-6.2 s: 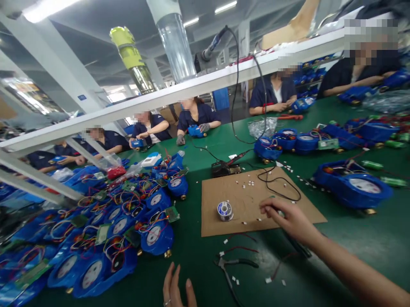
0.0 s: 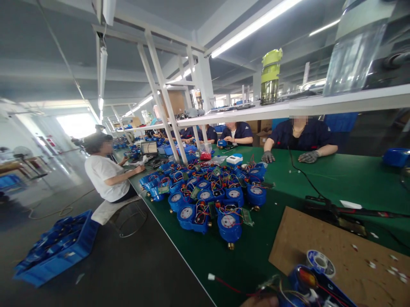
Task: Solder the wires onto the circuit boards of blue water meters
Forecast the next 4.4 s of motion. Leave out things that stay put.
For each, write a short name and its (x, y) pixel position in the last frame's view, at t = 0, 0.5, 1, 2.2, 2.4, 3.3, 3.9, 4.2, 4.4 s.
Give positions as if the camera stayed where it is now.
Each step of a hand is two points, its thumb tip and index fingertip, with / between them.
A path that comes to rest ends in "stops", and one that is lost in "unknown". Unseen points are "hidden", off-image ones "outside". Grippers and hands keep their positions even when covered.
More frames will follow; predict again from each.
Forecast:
blue water meter with circuit board: hidden hidden hidden outside outside (294, 235) (291, 233) (285, 234) (285, 234)
solder wire spool: (320, 265) (320, 265) (314, 265) (333, 275) stops

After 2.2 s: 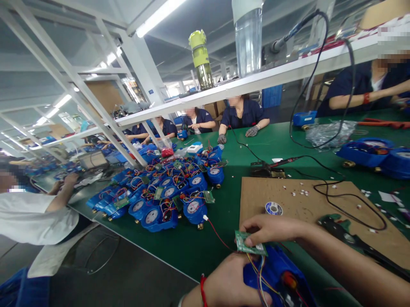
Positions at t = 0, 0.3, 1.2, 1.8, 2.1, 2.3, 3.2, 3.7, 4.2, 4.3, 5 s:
blue water meter with circuit board: (277, 280) (260, 273) (242, 197) (240, 197) stops
left hand: outside/(280, 265) (255, 264)/(252, 249) (243, 198)/(237, 192) (241, 197)/(230, 187) (254, 216)/(257, 208) (263, 218)/(262, 214) (259, 216)/(263, 215) (258, 219)/(263, 218) (255, 218)/(259, 217) stops
right hand: (248, 248)/(244, 245) (253, 217)/(250, 216) (278, 211)/(271, 208) (276, 214)/(270, 207) (274, 213)/(267, 205) (271, 214)/(264, 205) (276, 221)/(269, 207) (265, 218)/(262, 203) (264, 217)/(258, 204) (264, 217)/(258, 204) (278, 211)/(268, 195)

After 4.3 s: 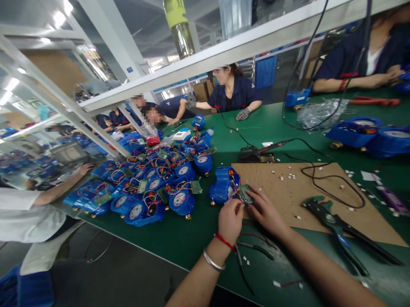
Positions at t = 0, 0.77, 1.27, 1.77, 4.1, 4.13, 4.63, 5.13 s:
black soldering iron: (272, 147) (272, 147) (270, 147) hidden (297, 163) (298, 160) (295, 159) (286, 183)
right hand: (251, 204)/(245, 191) (264, 198)/(256, 182) (263, 148)/(261, 151) unknown

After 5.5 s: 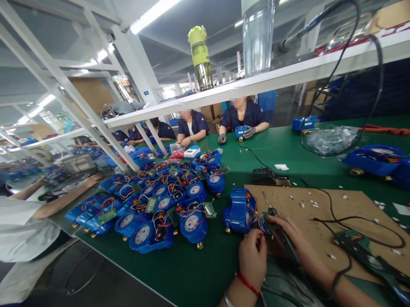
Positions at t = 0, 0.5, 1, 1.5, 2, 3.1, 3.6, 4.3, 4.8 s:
black soldering iron: (285, 240) (311, 244) (346, 288) (346, 289) (344, 289) (347, 293) (346, 294) stops
right hand: (279, 237)/(270, 220) (293, 237)/(292, 217) (309, 266)/(308, 256) (307, 265)/(307, 259) (306, 266)/(305, 259) (311, 273)/(303, 261) (311, 274)/(300, 260) (312, 275)/(300, 263) (315, 273)/(300, 263)

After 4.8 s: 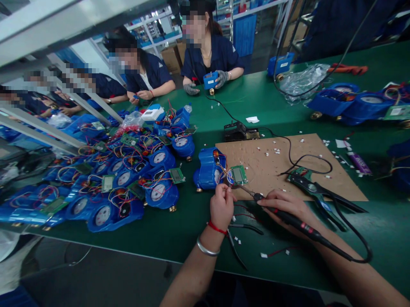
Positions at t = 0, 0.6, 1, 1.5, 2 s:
black soldering iron: (290, 220) (288, 222) (288, 220) (291, 207) (292, 206)
right hand: (269, 209)/(258, 204) (270, 209)/(255, 205) (269, 210)/(257, 204) (267, 204)/(262, 194) (268, 203)/(265, 194)

